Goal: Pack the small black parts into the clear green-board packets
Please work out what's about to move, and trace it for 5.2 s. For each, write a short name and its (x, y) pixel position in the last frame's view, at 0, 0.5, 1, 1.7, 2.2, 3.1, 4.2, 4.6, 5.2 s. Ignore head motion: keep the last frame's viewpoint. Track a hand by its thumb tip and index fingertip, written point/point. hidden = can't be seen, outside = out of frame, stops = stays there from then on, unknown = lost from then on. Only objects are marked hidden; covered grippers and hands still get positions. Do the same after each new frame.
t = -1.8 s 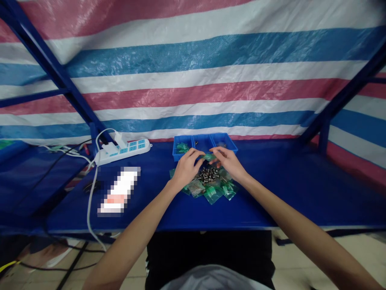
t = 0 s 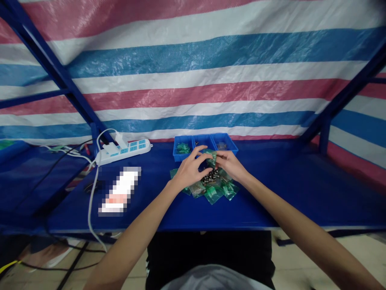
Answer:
clear packet with green board: (210, 156) (206, 154) (208, 156) (184, 148) stops
left hand: (211, 168)/(213, 159) (203, 158)/(208, 151) (204, 160)/(209, 153) (180, 150)/(178, 141) (199, 161)/(203, 160) (204, 160)/(204, 162) (207, 164)/(205, 166) (208, 162)/(206, 163) (207, 159)/(205, 165)
right hand: (211, 158)/(207, 159) (209, 156)/(208, 155) (212, 152)/(210, 157) (210, 164)/(205, 165) (211, 164)/(206, 165) (206, 166)/(206, 166) (208, 160)/(207, 165) (209, 162)/(208, 168) (207, 164)/(207, 166)

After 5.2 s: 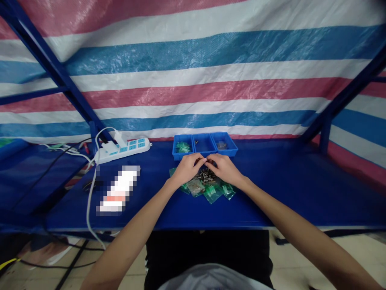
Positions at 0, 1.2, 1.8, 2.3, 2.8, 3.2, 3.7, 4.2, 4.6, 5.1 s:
left hand: (206, 159)/(204, 164) (204, 160)/(206, 158) (206, 160)/(205, 162) (206, 158)/(204, 165) (198, 155)/(201, 152) (198, 158)/(201, 158) (201, 167)/(202, 168) (203, 160)/(204, 162) (206, 159)/(204, 162) (202, 161)/(205, 161)
right hand: (206, 163)/(206, 165) (206, 160)/(208, 166) (209, 158)/(205, 156) (208, 160)/(204, 158) (213, 150)/(211, 149) (213, 155)/(209, 154) (208, 162)/(206, 165) stops

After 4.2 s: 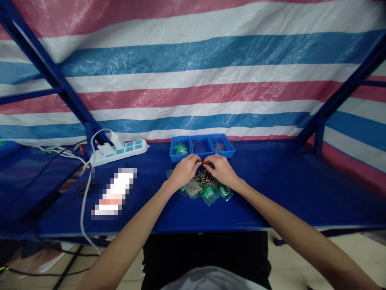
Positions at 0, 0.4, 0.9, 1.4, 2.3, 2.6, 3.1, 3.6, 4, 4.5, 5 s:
left hand: (201, 162)/(202, 164) (203, 161)/(202, 164) (200, 163)/(203, 163) (202, 173)/(202, 172) (203, 163)/(201, 168) (201, 163)/(203, 164) (203, 162)/(204, 161) (201, 159)/(204, 162) (204, 163)/(204, 166) (204, 164)/(202, 162) (202, 159)/(201, 167)

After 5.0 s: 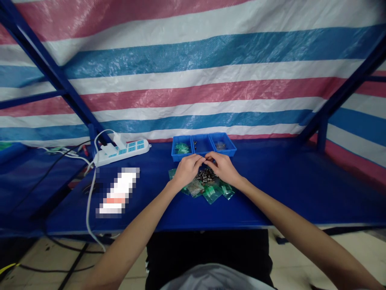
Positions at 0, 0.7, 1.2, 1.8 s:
small black part: (205, 158) (207, 150) (204, 148) (204, 148)
left hand: (204, 158)/(203, 165) (197, 153)/(193, 159) (194, 153)/(196, 151) (194, 153)/(198, 152)
right hand: (205, 161)/(204, 161) (208, 152)/(208, 153) (216, 150)/(213, 146) (216, 152)/(213, 150)

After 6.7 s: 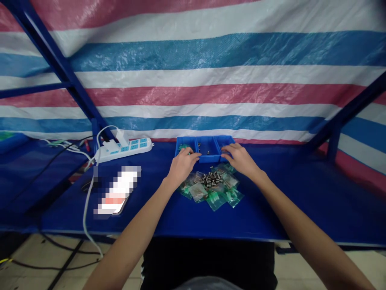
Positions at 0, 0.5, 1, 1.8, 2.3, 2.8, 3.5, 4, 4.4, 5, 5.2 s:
left hand: (197, 156)/(200, 154) (198, 154)/(201, 155) (199, 156)/(202, 153) (201, 160)/(205, 158) (205, 166)/(207, 162) (208, 165)/(209, 165) (207, 160)/(210, 159) (208, 161)/(209, 159) (209, 160)/(208, 163) (209, 162)/(208, 159) (209, 161)/(209, 159)
right hand: (222, 152)/(219, 151) (221, 155)/(217, 153) (220, 156)/(216, 152) (210, 165)/(207, 167) (212, 160)/(208, 160) (210, 162)/(206, 163) (208, 162)/(207, 163) (209, 160)/(207, 163) (210, 162)/(206, 162) (208, 162)/(207, 165) (210, 159)/(210, 168)

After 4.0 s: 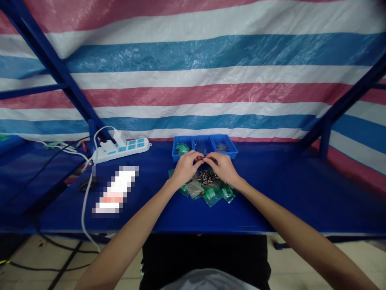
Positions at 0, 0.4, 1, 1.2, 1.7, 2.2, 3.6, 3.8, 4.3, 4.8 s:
left hand: (204, 160)/(205, 158) (205, 159)/(205, 162) (205, 161)/(205, 159) (205, 160)/(205, 158) (204, 160)/(205, 160) (206, 163)/(205, 158) (198, 166)/(200, 165) (197, 169)/(199, 168) (196, 162)/(201, 164) (197, 153)/(201, 154)
right hand: (205, 159)/(204, 162) (206, 161)/(203, 161) (204, 161)/(204, 164) (206, 159)/(207, 167) (206, 162)/(204, 162) (207, 159)/(205, 161) (211, 154)/(209, 154) (205, 166)/(202, 168) (202, 169)/(201, 169) (203, 162)/(205, 160)

